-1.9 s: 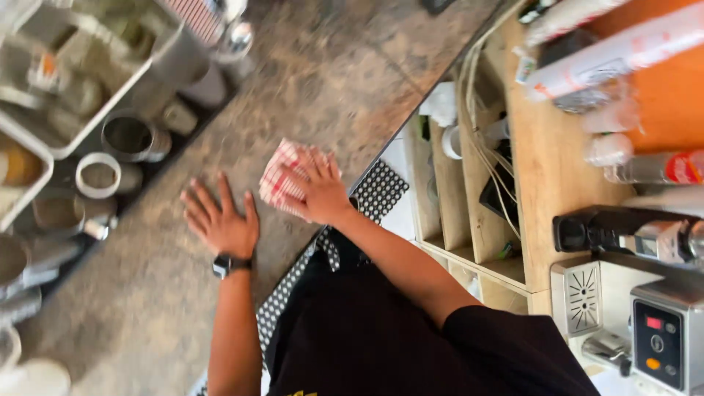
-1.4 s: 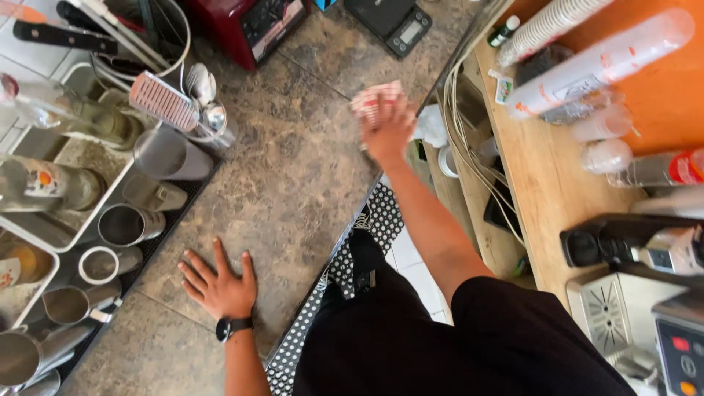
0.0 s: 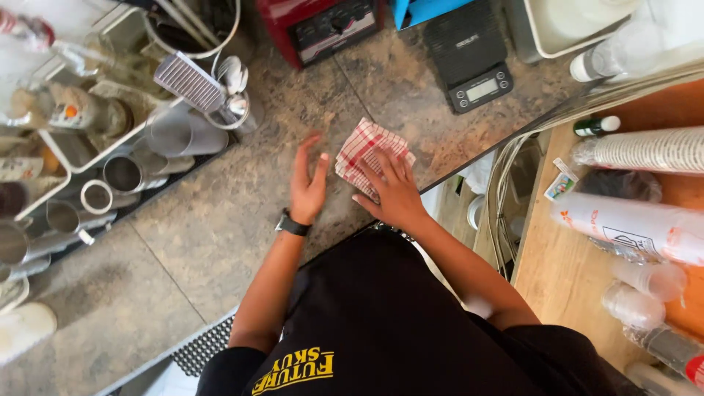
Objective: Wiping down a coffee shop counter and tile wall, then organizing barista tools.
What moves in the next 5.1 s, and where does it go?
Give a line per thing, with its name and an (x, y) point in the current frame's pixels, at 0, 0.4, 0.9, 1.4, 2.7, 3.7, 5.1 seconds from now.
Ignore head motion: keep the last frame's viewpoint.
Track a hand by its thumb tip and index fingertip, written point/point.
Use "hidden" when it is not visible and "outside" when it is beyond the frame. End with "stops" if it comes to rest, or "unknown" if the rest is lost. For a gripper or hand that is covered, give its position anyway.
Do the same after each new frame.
red and white checkered cloth: (372, 156) (382, 138) (381, 127) outside outside outside (402, 142)
left hand: (322, 158)/(317, 138) (330, 160)/(319, 134) (327, 158)/(315, 131) (325, 165)/(312, 136) (327, 162)/(315, 136) (331, 160)/(319, 132) (318, 126)/(345, 99)
right hand: (353, 194)/(354, 164) (356, 173)/(364, 138) (369, 147)/(360, 120) outside outside outside (362, 185)/(361, 170)

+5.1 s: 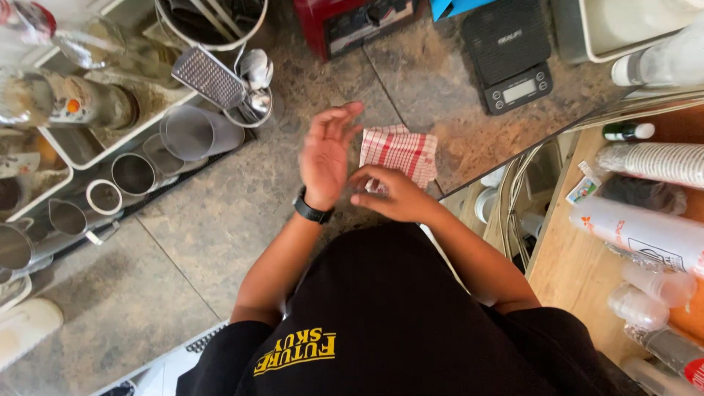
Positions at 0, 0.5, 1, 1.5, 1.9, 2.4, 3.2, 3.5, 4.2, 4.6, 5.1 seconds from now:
red and white checkered cloth: (398, 156) (386, 148) (430, 154) (608, 70) (612, 83) (540, 156) (489, 140) (540, 97) stops
small green bottle with white cap: (627, 132) (627, 132) (627, 132) (627, 132) (627, 132) (627, 132) (627, 132) (627, 132) outside outside outside
left hand: (312, 140)/(341, 112) (340, 188)/(319, 151) (343, 179)/(326, 137) (340, 172)/(322, 135) (341, 170)/(325, 135) (340, 173)/(323, 137) (355, 136)/(346, 123) (529, 144)/(543, 118) (608, 103)/(641, 94) (613, 115)/(663, 73) (658, 126)/(677, 101)
right hand: (356, 198)/(355, 182) (377, 161)/(396, 121) (392, 180)/(414, 137) (554, 87)/(605, 72) (554, 94)/(603, 87) (488, 146)/(511, 139) (435, 156)/(463, 131) (487, 191)/(508, 177) (519, 217)/(524, 207) (520, 209)/(527, 200) (585, 168)/(621, 143)

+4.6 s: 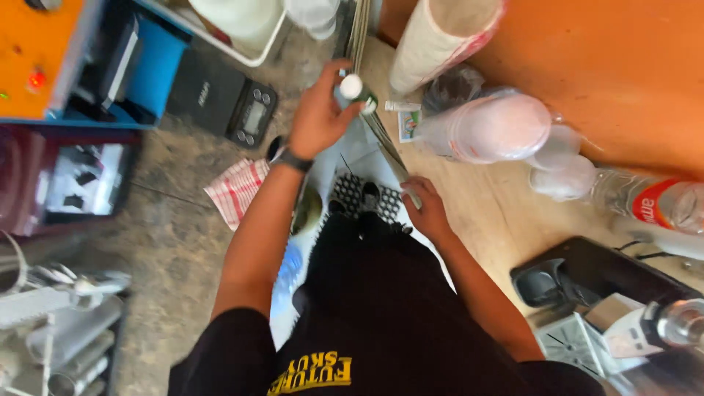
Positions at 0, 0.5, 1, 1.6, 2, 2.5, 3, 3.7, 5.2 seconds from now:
small green bottle with white cap: (356, 95) (346, 143) (354, 151) (366, 143) (355, 135) (350, 130) (353, 141) (357, 157) (355, 88)
left hand: (361, 112)/(349, 67) (344, 145)/(337, 119) (337, 142)/(337, 130) (360, 156)/(341, 111) (340, 147)/(346, 104) (348, 146)/(341, 92) (350, 157)/(345, 104) (354, 172)/(349, 117) (354, 98)/(360, 70)
right hand: (403, 199)/(400, 189) (360, 185)/(366, 144) (362, 179)/(357, 153) (376, 170)/(360, 148) (354, 168)/(360, 137) (350, 166)/(356, 137) (355, 180)/(357, 152) (353, 197)/(360, 163) (377, 205)/(364, 203)

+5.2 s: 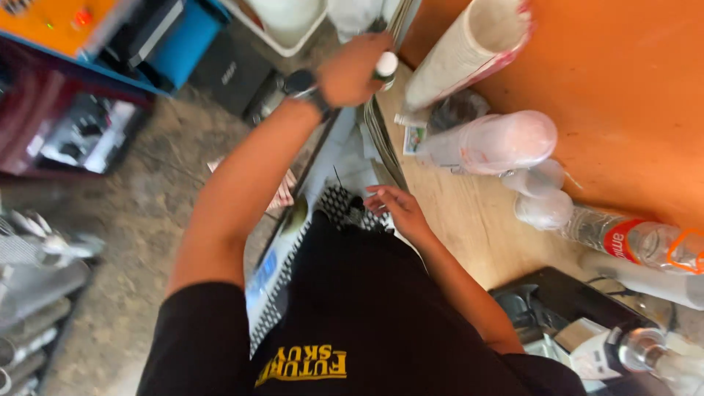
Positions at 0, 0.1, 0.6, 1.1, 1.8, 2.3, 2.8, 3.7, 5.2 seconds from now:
red and white checkered cloth: (275, 192) (275, 192) (275, 192) (275, 192) (275, 192) (275, 192) (272, 221) (259, 218) (310, 130)
small green bottle with white cap: (384, 70) (395, 77) (410, 61) (402, 65) (390, 72) stops
left hand: (378, 83)/(390, 54) (381, 80)/(401, 57) (399, 64)/(407, 44) (392, 60)/(398, 28) (268, 188)/(249, 169) (266, 240)/(249, 223) (225, 275)/(206, 260) (205, 294)/(180, 280) (239, 189)/(223, 171)
right hand: (382, 195)/(370, 192) (386, 195)/(373, 193) (412, 200)/(397, 199) (406, 202)/(395, 199) (380, 201)/(376, 195) (290, 377)/(337, 356) (249, 267)/(244, 236) (233, 259)/(231, 231) (301, 161)/(295, 143)

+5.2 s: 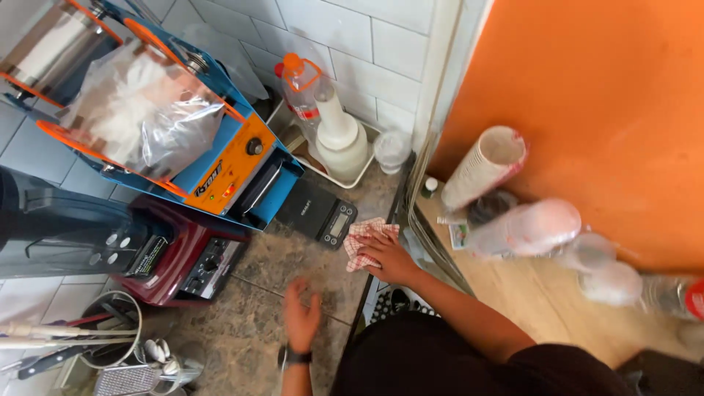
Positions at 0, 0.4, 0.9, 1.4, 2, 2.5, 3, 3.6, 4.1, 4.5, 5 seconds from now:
white long-necked plastic jug: (340, 137) (340, 137) (358, 131) (344, 135) (325, 144) (331, 137) (370, 159) stops
left hand: (314, 296)/(302, 280) (349, 145)/(321, 119) (370, 142)/(343, 118) (358, 151)/(329, 121) (326, 145)/(304, 127) (336, 147)/(314, 123) (294, 134)/(303, 115) (347, 121)/(329, 98) (349, 113)/(325, 96) (344, 105)/(315, 78) (342, 102)/(316, 75)
right hand: (365, 269)/(360, 253) (361, 259)/(359, 243) (359, 265)/(360, 248) (361, 264)/(361, 248) (361, 262)/(359, 246) (358, 261)/(356, 244) (358, 255)/(357, 238) (360, 254)/(358, 237) (362, 254)/(361, 239) (370, 261)/(370, 246) (371, 259)/(371, 243)

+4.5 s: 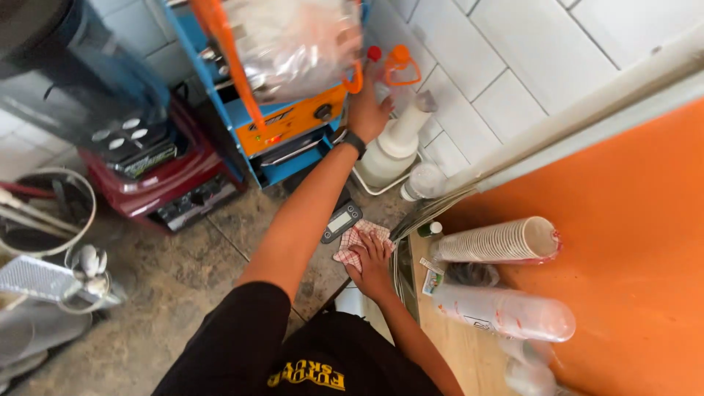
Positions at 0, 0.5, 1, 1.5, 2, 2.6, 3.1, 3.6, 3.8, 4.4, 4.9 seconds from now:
red and white checkered cloth: (362, 244) (364, 241) (365, 237) (391, 223) (380, 258) (318, 281) (290, 298) (256, 273) (278, 241) (289, 292) (335, 297)
left hand: (388, 104)/(375, 64) (386, 100)/(378, 62) (363, 111)/(349, 82) (319, 301)/(312, 309) (245, 363)/(223, 348) outside/(213, 373) (225, 394)/(198, 367) (229, 393)/(200, 365) outside/(196, 371) (227, 392)/(195, 367) (234, 383)/(204, 359)
right hand: (346, 264)/(352, 249) (349, 262)/(354, 247) (347, 257)/(352, 241) (371, 239)/(383, 215) (364, 276)/(374, 254) (296, 302)/(300, 276) (273, 319)/(270, 293) (247, 297)/(250, 267) (254, 262)/(272, 232) (264, 315)/(279, 285) (316, 311)/(338, 291)

